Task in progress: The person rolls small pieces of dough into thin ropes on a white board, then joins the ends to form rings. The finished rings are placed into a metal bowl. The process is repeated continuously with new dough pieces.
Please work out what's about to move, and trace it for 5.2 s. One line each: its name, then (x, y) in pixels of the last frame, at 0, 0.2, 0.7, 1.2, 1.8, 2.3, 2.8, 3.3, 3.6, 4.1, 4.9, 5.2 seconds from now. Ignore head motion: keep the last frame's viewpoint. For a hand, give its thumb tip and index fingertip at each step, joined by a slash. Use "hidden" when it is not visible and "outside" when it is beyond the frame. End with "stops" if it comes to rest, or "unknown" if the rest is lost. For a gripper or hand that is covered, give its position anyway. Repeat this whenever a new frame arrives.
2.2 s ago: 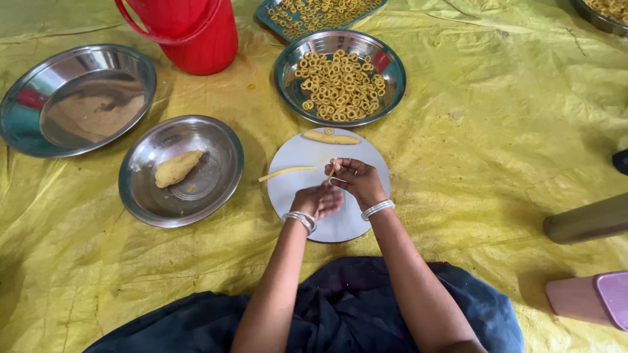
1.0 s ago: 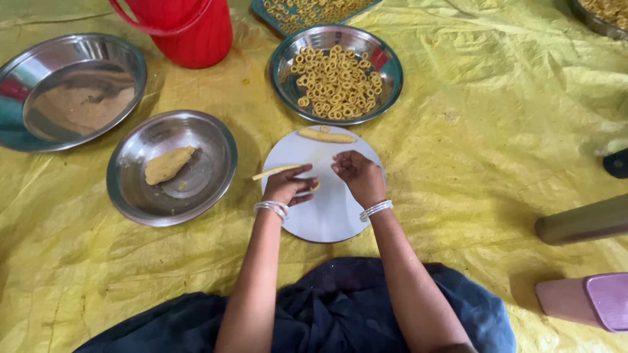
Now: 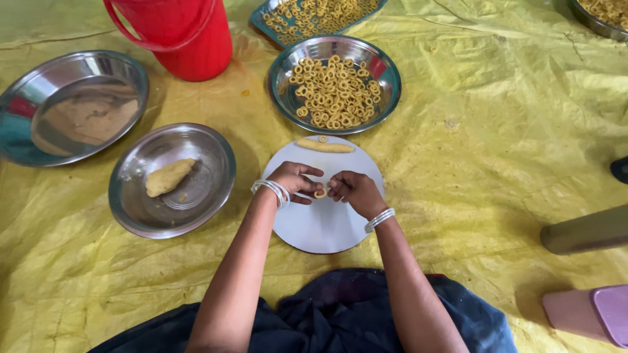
long thin dough rope: (268, 181) (268, 181) (268, 181) (268, 181) (268, 181) (258, 182) (304, 184) (297, 186) (294, 185) (301, 185) (317, 213) (317, 213)
left hand: (320, 186)/(321, 174) (322, 191)/(323, 179) (320, 173)/(322, 165) (339, 94)/(336, 91) (331, 132)/(331, 127) (304, 165)/(299, 159) (300, 190)/(300, 182) (337, 169)/(329, 166) (335, 193)/(333, 188) (352, 212)/(341, 174) (274, 238)/(266, 197) outside
right hand: (334, 180)/(331, 184) (331, 194)/(326, 189) (337, 187)/(338, 178) (334, 183)/(333, 179) (334, 183)/(332, 178) (346, 177)/(343, 172) (373, 176)/(370, 156) (368, 173)/(366, 159) (371, 170)/(370, 157) (379, 172)/(382, 156) (392, 179)/(395, 166) (292, 290)/(286, 287)

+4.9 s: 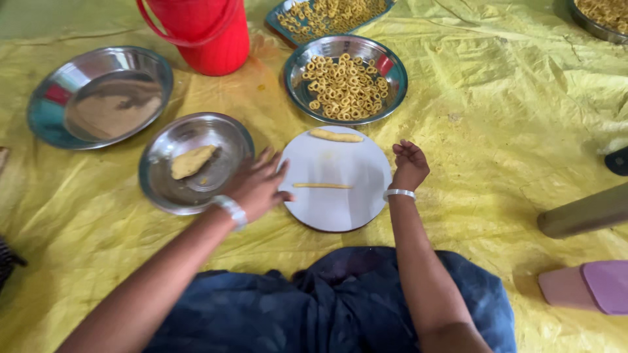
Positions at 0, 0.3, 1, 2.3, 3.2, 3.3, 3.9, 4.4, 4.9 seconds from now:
long thin dough rope: (323, 185) (323, 185) (323, 185) (315, 164) (308, 165) (311, 155) (317, 153) (317, 160) (317, 161)
left hand: (295, 197)/(287, 161) (101, 349)/(104, 306) outside (284, 192)/(278, 184) (282, 176)/(284, 161) (281, 174)/(281, 156) (285, 190)/(279, 153) (287, 187)/(282, 154) (288, 187)/(272, 143)
right hand: (399, 157)/(402, 144) (305, 256)/(299, 253) (309, 322)/(308, 321) (290, 179)/(304, 148) (302, 188)/(312, 155) (302, 171)/(316, 140) (307, 170)/(324, 140) (311, 178)/(325, 146) (314, 181)/(329, 150)

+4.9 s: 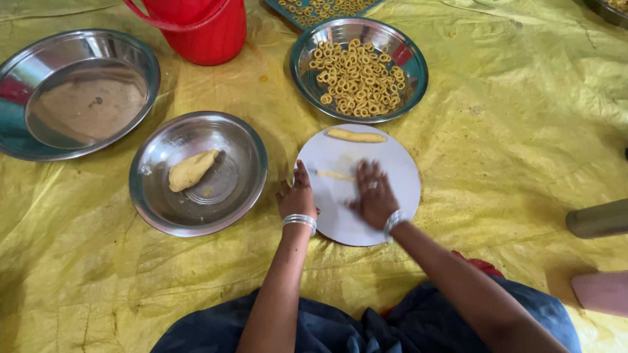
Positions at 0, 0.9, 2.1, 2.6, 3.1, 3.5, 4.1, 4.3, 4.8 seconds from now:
long thin dough rope: (346, 177) (357, 196) (348, 186) (350, 168) (349, 187) (334, 202) (337, 193) (346, 186) (337, 190)
left hand: (317, 210)/(297, 160) (322, 192)/(317, 188) (321, 208)/(300, 159) (320, 208)/(300, 158) (318, 205)/(303, 158) (327, 206)/(308, 162) (324, 186)/(324, 185) (325, 188)/(324, 188) (317, 188)/(320, 183)
right hand: (346, 202)/(362, 165) (377, 200)/(379, 195) (337, 221)/(358, 184) (344, 190)/(368, 157) (380, 175)/(393, 156) (342, 191)/(364, 156) (349, 188)/(374, 159) (365, 157)/(394, 131) (365, 167)/(388, 139)

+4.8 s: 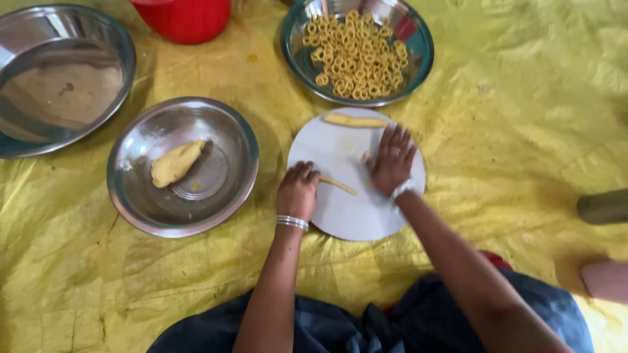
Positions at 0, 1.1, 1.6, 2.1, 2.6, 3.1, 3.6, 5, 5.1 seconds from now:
short thin dough rope: hidden hidden hidden (375, 185) (388, 193) (383, 182) (379, 171) (365, 175) (376, 169)
left hand: (312, 180)/(316, 174) (323, 184)/(309, 155) stops
right hand: (364, 155)/(389, 126) (360, 222)/(368, 181) (352, 223)/(360, 179) (366, 211)/(387, 171) (399, 179)/(401, 153) (364, 222)/(375, 177) (364, 215)/(379, 173) (358, 215)/(374, 172) (363, 196)/(387, 156)

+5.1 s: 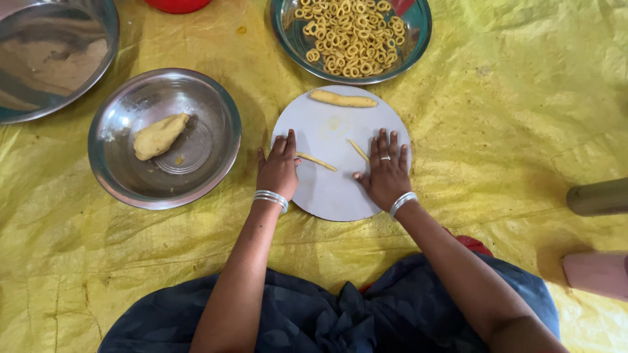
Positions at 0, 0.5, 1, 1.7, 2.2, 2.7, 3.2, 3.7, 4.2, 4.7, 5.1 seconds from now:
short thin dough rope: (360, 151) (374, 150) (366, 145) (354, 138) (347, 138) (347, 139) (360, 141) (360, 139) (359, 137) (368, 140) (361, 144)
right hand: (346, 178)/(371, 137) (372, 167)/(390, 132) (340, 190)/(358, 148) (350, 179)/(365, 137) (348, 166)/(351, 133) (345, 167)/(360, 128) (344, 167)/(365, 126) (342, 181)/(359, 139) (347, 170)/(361, 133) (350, 165)/(364, 129) (340, 174)/(358, 130)

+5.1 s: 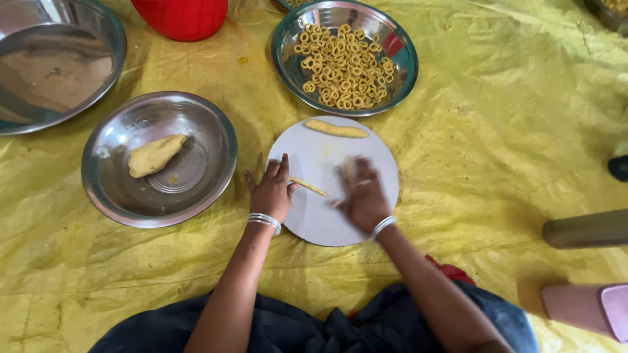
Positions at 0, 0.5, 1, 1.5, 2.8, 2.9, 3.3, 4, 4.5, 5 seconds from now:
long thin dough rope: (304, 183) (305, 183) (305, 181) (302, 183) (295, 189) stops
short thin dough rope: (349, 173) (335, 167) (335, 174) (339, 177) (348, 177) (348, 177) (346, 170) (330, 191) (328, 194) (329, 199)
left hand: (296, 186)/(285, 157) (293, 185)/(285, 156) (295, 186)/(284, 156) (295, 187)/(284, 157) (293, 188)/(280, 158) (293, 188)/(279, 158) (304, 182)/(303, 175) (325, 192)/(327, 181) (325, 193)/(326, 186) (324, 199)/(320, 172)
right hand: (329, 199)/(347, 159) (332, 200)/(339, 166) (338, 191)/(359, 155) (335, 198)/(349, 161) (361, 182)/(363, 172) (354, 176)/(356, 168) (346, 160)/(350, 160) (344, 195)/(344, 188) (333, 200)/(338, 191) (334, 203)/(339, 190)

